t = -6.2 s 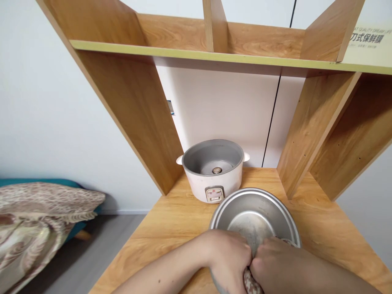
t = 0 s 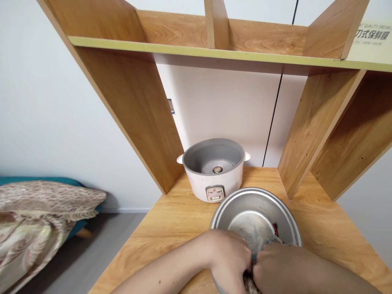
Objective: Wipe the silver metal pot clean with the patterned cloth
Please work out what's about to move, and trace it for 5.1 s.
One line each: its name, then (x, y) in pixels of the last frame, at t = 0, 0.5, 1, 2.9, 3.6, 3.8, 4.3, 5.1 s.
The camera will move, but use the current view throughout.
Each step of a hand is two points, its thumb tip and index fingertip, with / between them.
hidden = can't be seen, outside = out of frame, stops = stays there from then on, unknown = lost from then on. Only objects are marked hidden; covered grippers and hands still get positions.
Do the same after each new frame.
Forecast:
silver metal pot: (255, 237) (254, 236) (252, 236) (251, 236) (250, 236) (248, 237) (251, 230) (258, 239)
patterned cloth: (252, 282) (252, 281) (252, 283) (274, 278) (285, 256) (285, 259) (278, 269) (284, 286)
left hand: outside/(232, 289) outside/(237, 284) outside/(233, 287) outside/(240, 293) (273, 289)/(270, 274) (279, 292)/(275, 274) (263, 285)/(266, 260) outside
right hand: outside/(261, 292) (258, 290)/outside unknown

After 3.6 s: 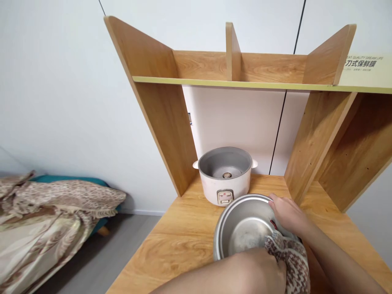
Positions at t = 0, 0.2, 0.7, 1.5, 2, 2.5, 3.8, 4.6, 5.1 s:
silver metal pot: (256, 240) (255, 241) (257, 234) (264, 245) stops
patterned cloth: (290, 261) (290, 263) (282, 271) (288, 287) (285, 285) (288, 288) stops
left hand: (277, 291)/(276, 279) (282, 291)/(280, 277) (268, 283)/(271, 263) outside outside outside outside/(275, 292) outside outside
right hand: (271, 201)/(271, 206) (272, 201)/(273, 206) (286, 211)/(279, 208) (272, 209)/(274, 207) stops

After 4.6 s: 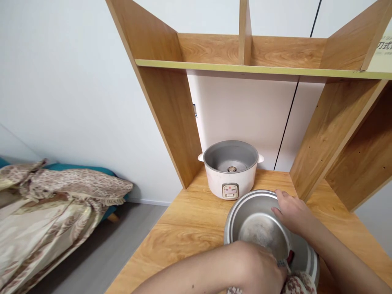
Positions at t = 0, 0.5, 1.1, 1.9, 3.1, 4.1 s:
silver metal pot: (269, 238) (269, 239) (269, 238) (270, 238) (270, 238) (278, 245)
patterned cloth: (294, 283) (296, 283) (296, 283) (297, 283) (293, 276) (280, 279)
left hand: outside/(274, 288) outside/(277, 293) outside/(269, 292) outside outside outside
right hand: (276, 206)/(278, 202) (276, 206)/(278, 202) (276, 206)/(278, 202) (276, 206)/(279, 203) (276, 206)/(278, 202) (276, 197)/(280, 205)

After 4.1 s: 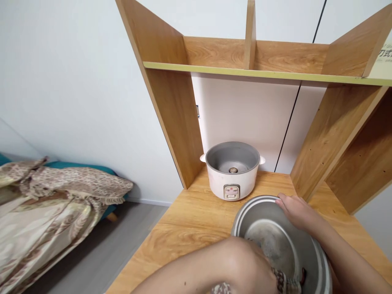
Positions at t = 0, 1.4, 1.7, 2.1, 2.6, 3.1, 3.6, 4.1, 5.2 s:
silver metal pot: (279, 247) (276, 245) (274, 240) stops
patterned cloth: (282, 280) (287, 279) (282, 270) (285, 279) (286, 276) (292, 284) (291, 282) (288, 274) (293, 285)
left hand: outside outside outside/(263, 291) outside outside outside outside outside outside

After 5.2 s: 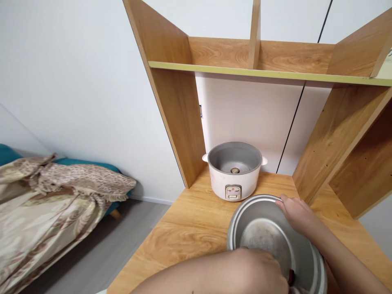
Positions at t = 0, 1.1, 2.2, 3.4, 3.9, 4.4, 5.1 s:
patterned cloth: (295, 290) (290, 278) (294, 286) (296, 291) (296, 291) (293, 279) (302, 290)

